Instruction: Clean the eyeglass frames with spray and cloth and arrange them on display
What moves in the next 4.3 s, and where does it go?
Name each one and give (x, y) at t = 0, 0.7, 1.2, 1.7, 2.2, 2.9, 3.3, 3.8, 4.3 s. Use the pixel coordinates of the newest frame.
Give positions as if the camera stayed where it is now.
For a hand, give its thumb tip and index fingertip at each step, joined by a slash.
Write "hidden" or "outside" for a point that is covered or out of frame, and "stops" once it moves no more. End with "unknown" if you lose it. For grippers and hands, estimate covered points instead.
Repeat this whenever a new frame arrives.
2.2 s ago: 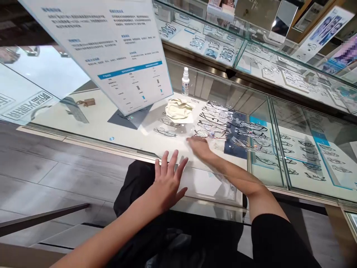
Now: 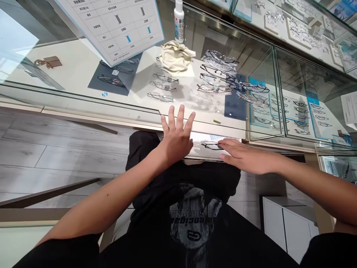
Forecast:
dark-rimmed eyeglasses: (213, 145) (235, 98) (235, 86) (236, 85) stops
black thin-rimmed eyeglasses: (252, 88) (252, 88) (252, 88) (252, 88) (252, 88) (252, 88) (252, 88) (253, 81) (221, 150)
right hand: (221, 159)/(215, 149) (225, 107)/(232, 98) (229, 100)/(234, 95) unknown

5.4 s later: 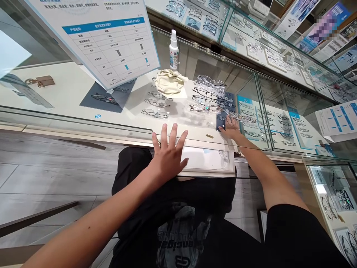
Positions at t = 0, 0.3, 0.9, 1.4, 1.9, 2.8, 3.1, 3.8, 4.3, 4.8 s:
light metal-rimmed eyeglasses: (242, 118) (242, 118) (242, 118) (237, 116) (233, 116) (205, 158) (221, 133) (227, 129) stops
left hand: (187, 158)/(186, 132) (186, 157)/(186, 132) (186, 158)/(186, 132) (185, 156)/(184, 132) (185, 155)/(184, 132) (183, 153)/(185, 133) (184, 152)/(183, 132) (184, 151)/(183, 132) (184, 151)/(184, 132) (175, 135)/(179, 131)
right hand: (220, 126)/(227, 119) (220, 126)/(227, 120) (195, 151)/(200, 151) (250, 112)/(246, 126) (246, 110)/(240, 124) (216, 162)/(209, 166) (218, 142)/(224, 132) (223, 137)/(228, 129) (210, 147)/(209, 143) (208, 173)/(206, 152)

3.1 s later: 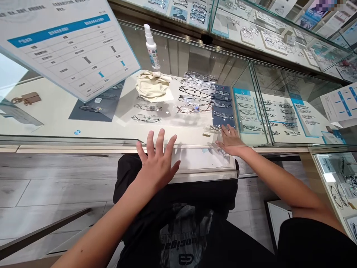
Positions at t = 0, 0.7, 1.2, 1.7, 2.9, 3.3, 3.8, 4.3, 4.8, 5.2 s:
round thin metal eyeglasses: (194, 109) (194, 109) (194, 109) (194, 109) (194, 109) (192, 108) (160, 54) (176, 68) (175, 69) (168, 63)
light metal-rimmed eyeglasses: (218, 131) (225, 125) (223, 125) (223, 125) (223, 125) (223, 125) hidden hidden hidden hidden
glass display case door: (189, 164) (189, 164) (189, 164) (182, 161) (179, 148) stops
left hand: (178, 158)/(175, 137) (178, 156)/(174, 136) (177, 157)/(175, 136) (161, 143)/(166, 138) (196, 113)/(193, 112) (194, 113)/(192, 116) (158, 49)/(160, 58) (171, 62)/(171, 70) (173, 68)/(171, 75) (168, 59)/(166, 67)
right hand: (215, 141)/(221, 130) (221, 134)/(226, 125) (206, 148)/(206, 143) (204, 177)/(199, 156) (227, 147)/(237, 126) (227, 147)/(237, 127) (174, 73)/(182, 87) (179, 70)/(184, 81) (179, 75)/(180, 82) (179, 70)/(184, 79)

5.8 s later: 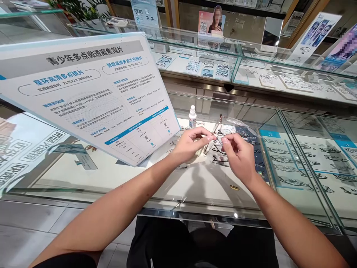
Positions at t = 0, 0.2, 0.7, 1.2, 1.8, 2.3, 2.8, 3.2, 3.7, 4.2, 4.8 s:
white spray bottle: (192, 117) (192, 117) (192, 117) (192, 117) (192, 117) (192, 117) (192, 117) (192, 117) (190, 115) (188, 131) (201, 142)
blue and white information sign: (103, 95) (103, 95) (103, 95) (103, 95) (103, 95) (102, 97) (82, 92) stops
round thin metal eyeglasses: (214, 134) (217, 139) (206, 123) (209, 127) (220, 134) (233, 131) (235, 131) (237, 130) (233, 130) (228, 137) (217, 148)
left hand: (215, 137)/(212, 139) (218, 143)/(215, 145) (209, 129)/(205, 131) (213, 133)/(209, 134) (218, 141)/(217, 145) (177, 114)/(180, 123) (168, 110)/(170, 118) (198, 122)/(181, 102) (195, 122)/(193, 116) (178, 106)/(191, 139) (210, 139)/(203, 146)
right hand: (223, 140)/(222, 144) (221, 140)/(220, 142) (232, 135)/(233, 138) (227, 141)/(232, 137) (212, 149)/(210, 140) (222, 141)/(219, 135) (224, 142)/(220, 136) (225, 140)/(221, 135) (222, 140)/(219, 138) (226, 142)/(217, 150) (218, 150)/(209, 162)

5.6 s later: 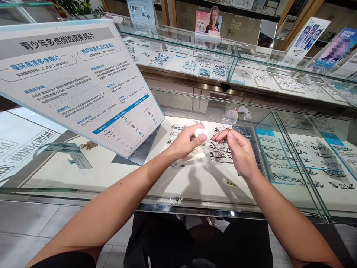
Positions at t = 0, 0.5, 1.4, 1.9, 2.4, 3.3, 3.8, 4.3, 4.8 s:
white spray bottle: (198, 136) (176, 115) (180, 112) stops
cream cleaning cloth: (194, 152) (194, 152) (192, 145) (194, 138) (197, 126) (203, 131) (210, 148) (213, 152) (212, 148)
left hand: (209, 137)/(202, 140) (181, 117)/(180, 114) (195, 147)/(199, 137) (200, 124)/(200, 130) (198, 132)/(200, 121) (205, 133)/(202, 125) (198, 137)/(194, 133) (211, 148)/(209, 146) (203, 140)/(207, 146)
right hand: (228, 133)/(216, 141) (230, 130)/(218, 139) (230, 129)/(219, 138) (230, 129)/(220, 138) (227, 131)/(217, 141) (224, 134)/(216, 141) (225, 139)/(214, 145) stops

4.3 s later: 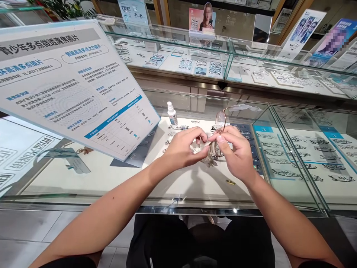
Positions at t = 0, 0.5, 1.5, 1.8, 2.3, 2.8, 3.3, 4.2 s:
cream cleaning cloth: (204, 151) (204, 147) (196, 126) (193, 132) (187, 134) (193, 133) (186, 138) (200, 143)
round thin metal eyeglasses: (219, 133) (219, 133) (220, 132) (223, 130) (221, 130) (218, 132) (212, 140) (208, 146)
left hand: (207, 147)/(204, 145) (198, 139)/(203, 145) (196, 119)/(196, 122) (198, 125)/(193, 126) (197, 128)/(189, 118) (199, 124)/(194, 116) (203, 126)/(191, 118) (206, 134)/(190, 148)
right hand: (218, 138)/(206, 143) (217, 137)/(205, 141) (218, 137)/(207, 140) (221, 135)/(209, 140) (220, 135)/(209, 141) (218, 135)/(209, 143) (210, 141)/(202, 151) (209, 148)/(202, 162)

